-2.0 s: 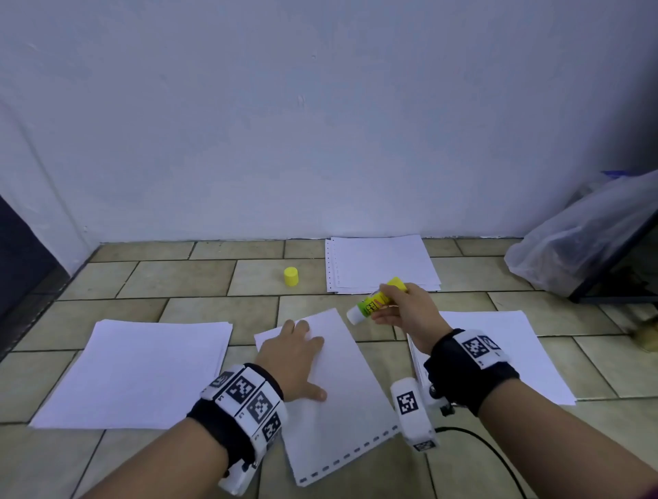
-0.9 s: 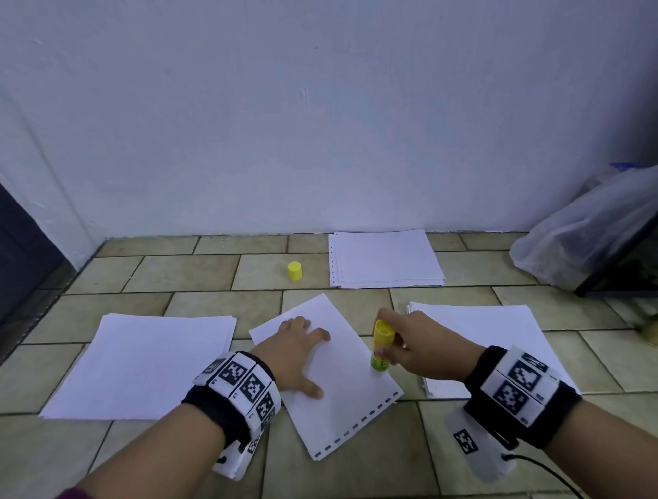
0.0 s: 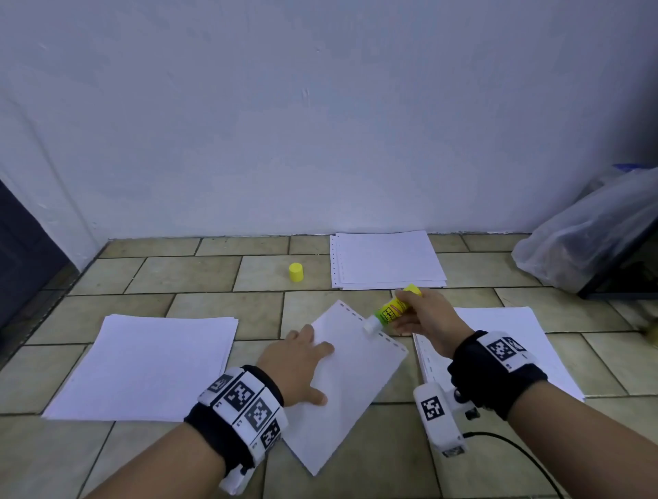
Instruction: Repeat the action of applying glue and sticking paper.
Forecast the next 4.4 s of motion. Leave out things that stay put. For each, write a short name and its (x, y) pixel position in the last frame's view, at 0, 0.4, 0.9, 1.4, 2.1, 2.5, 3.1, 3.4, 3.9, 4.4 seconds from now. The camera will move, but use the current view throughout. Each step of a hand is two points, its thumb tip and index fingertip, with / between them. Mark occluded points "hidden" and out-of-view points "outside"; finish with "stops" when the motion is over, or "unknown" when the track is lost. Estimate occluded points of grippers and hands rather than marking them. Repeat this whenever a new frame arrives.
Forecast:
yellow glue stick: (392, 310) (346, 287) (351, 304) (399, 310) (334, 287) (329, 298) (396, 353) (401, 309) (329, 279) (303, 278)
white perforated paper sheet: (334, 379) (328, 378) (328, 377) (331, 376) (333, 382) (335, 379) (337, 380) (333, 374) (337, 356) (326, 355)
left hand: (330, 396)/(335, 342) (330, 398)/(323, 344) (329, 398)/(322, 345) (323, 373)/(332, 332) (325, 375)/(309, 340) (324, 379)/(309, 330) (322, 373)/(312, 327) (284, 356)/(302, 332) (295, 380)/(290, 324) (295, 376)/(292, 320)
right hand: (395, 291)/(396, 300) (342, 288)/(345, 279) (349, 304)/(345, 293) (398, 290)/(400, 297) (333, 286)/(334, 276) (329, 299)/(324, 286) (391, 352)/(384, 340) (415, 306)/(408, 300) (322, 297)/(326, 279) (305, 297)/(306, 276)

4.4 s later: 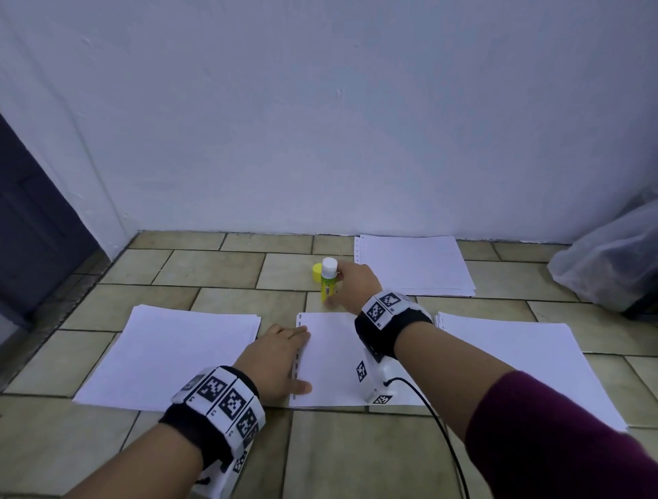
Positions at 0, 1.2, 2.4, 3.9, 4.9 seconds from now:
white perforated paper sheet: (347, 360) (370, 369) (342, 416) (341, 415) (336, 415)
white perforated paper sheet: (524, 365) (536, 373) (379, 368) stops
left hand: (316, 379)/(314, 322) (322, 402)/(320, 334) (324, 407)/(320, 337) (324, 408)/(320, 341) (316, 410)/(314, 335)
right hand: (328, 299)/(330, 277) (453, 347)/(458, 301) (314, 377)/(340, 333) (310, 374)/(339, 332) (306, 379)/(329, 341)

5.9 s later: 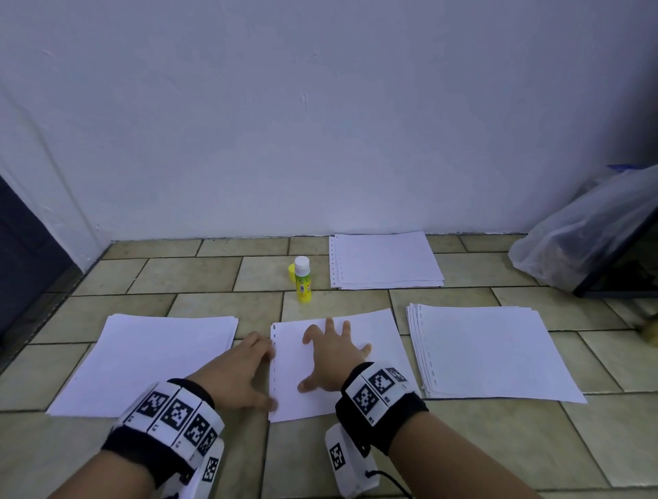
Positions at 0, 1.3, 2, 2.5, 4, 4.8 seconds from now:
left hand: (282, 404)/(280, 354) (273, 406)/(278, 328) (271, 405)/(278, 329) (277, 394)/(280, 329) (286, 402)/(283, 336) (278, 402)/(279, 335)
right hand: (298, 388)/(307, 340) (291, 404)/(307, 338) (289, 396)/(306, 338) (287, 395)/(306, 340) (287, 387)/(307, 338) (298, 384)/(309, 336)

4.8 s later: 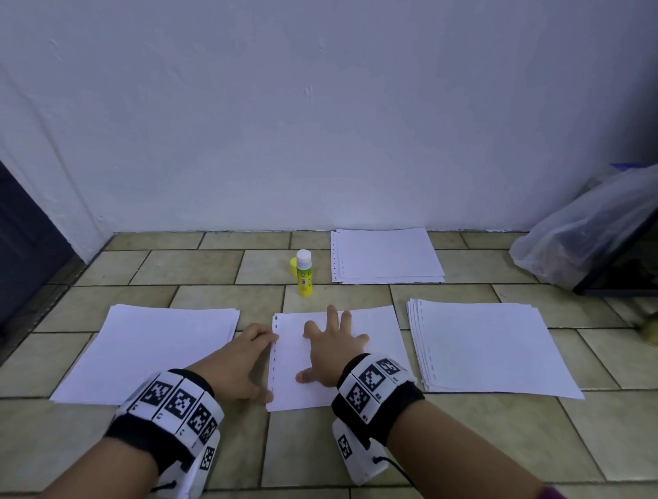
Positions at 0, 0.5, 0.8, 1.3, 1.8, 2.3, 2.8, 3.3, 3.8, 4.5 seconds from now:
white perforated paper sheet: (339, 357) (338, 358) (338, 358) (337, 359) (331, 393) (329, 384) (330, 383) (333, 391) (329, 361) (330, 361)
left hand: (279, 393)/(280, 328) (290, 390)/(293, 322) (289, 391)/(289, 322) (286, 393)/(288, 321) (315, 385)/(319, 352) (295, 376)/(285, 323) (295, 374)/(284, 320) (292, 375)/(307, 335) (286, 381)/(279, 320) (292, 373)/(271, 325)
right hand: (299, 376)/(310, 329) (299, 369)/(317, 324) (301, 366)/(287, 320) (357, 342)/(378, 317) (338, 353)/(340, 335) (295, 385)/(305, 324) (339, 340)/(333, 313) (320, 363)/(317, 345) (286, 380)/(286, 330) (351, 343)/(354, 316)

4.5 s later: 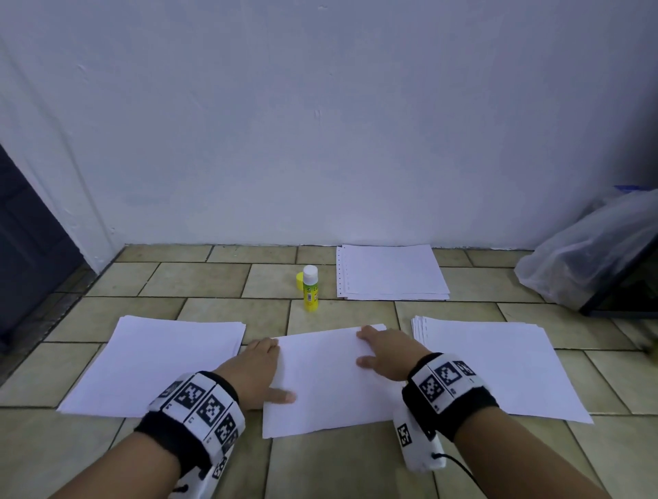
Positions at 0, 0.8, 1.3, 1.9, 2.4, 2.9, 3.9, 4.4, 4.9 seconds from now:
white perforated paper sheet: (334, 378) (326, 407) (335, 407) (334, 381) (331, 378) (333, 374) (392, 258) (388, 269) (389, 271)
left hand: (297, 389)/(277, 340) (311, 397)/(301, 339) (309, 401)/(289, 354) (292, 388)/(288, 361) (296, 396)/(280, 334) (295, 395)/(279, 334) (292, 387)/(277, 333) stops
right hand: (355, 360)/(358, 332) (302, 394)/(295, 342) (337, 365)/(357, 343) (366, 390)/(360, 337) (359, 409)/(373, 319) (370, 399)/(360, 365) (433, 274)/(415, 253) (423, 288)/(412, 273) (397, 305)/(417, 264)

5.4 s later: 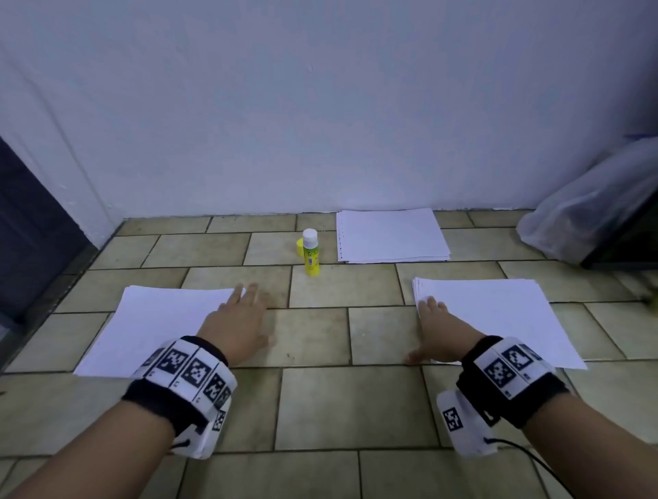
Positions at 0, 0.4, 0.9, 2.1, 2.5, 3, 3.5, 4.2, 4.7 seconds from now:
yellow glue stick: (311, 253) (311, 253) (311, 253) (349, 251) (386, 259) (377, 287) (398, 303) (381, 262) (347, 261)
white perforated paper sheet: (159, 329) (166, 329) (304, 325) (329, 325) (328, 325) (329, 326) (330, 330) (344, 342) (345, 334)
left hand: (271, 334)/(267, 287) (208, 365)/(194, 332) (351, 350)/(342, 322) (342, 349)/(353, 310) (347, 352)/(355, 308) (346, 353)/(354, 308) (319, 330)/(345, 307) (334, 348)/(334, 306) (334, 342)/(329, 304)
right hand: (399, 359)/(422, 299) (396, 357)/(418, 297) (409, 310)/(420, 298) (344, 251)/(353, 257) (378, 263)/(386, 246) (371, 289)/(370, 274) (391, 302)/(385, 276) (385, 256)/(390, 246) (347, 262)/(345, 252)

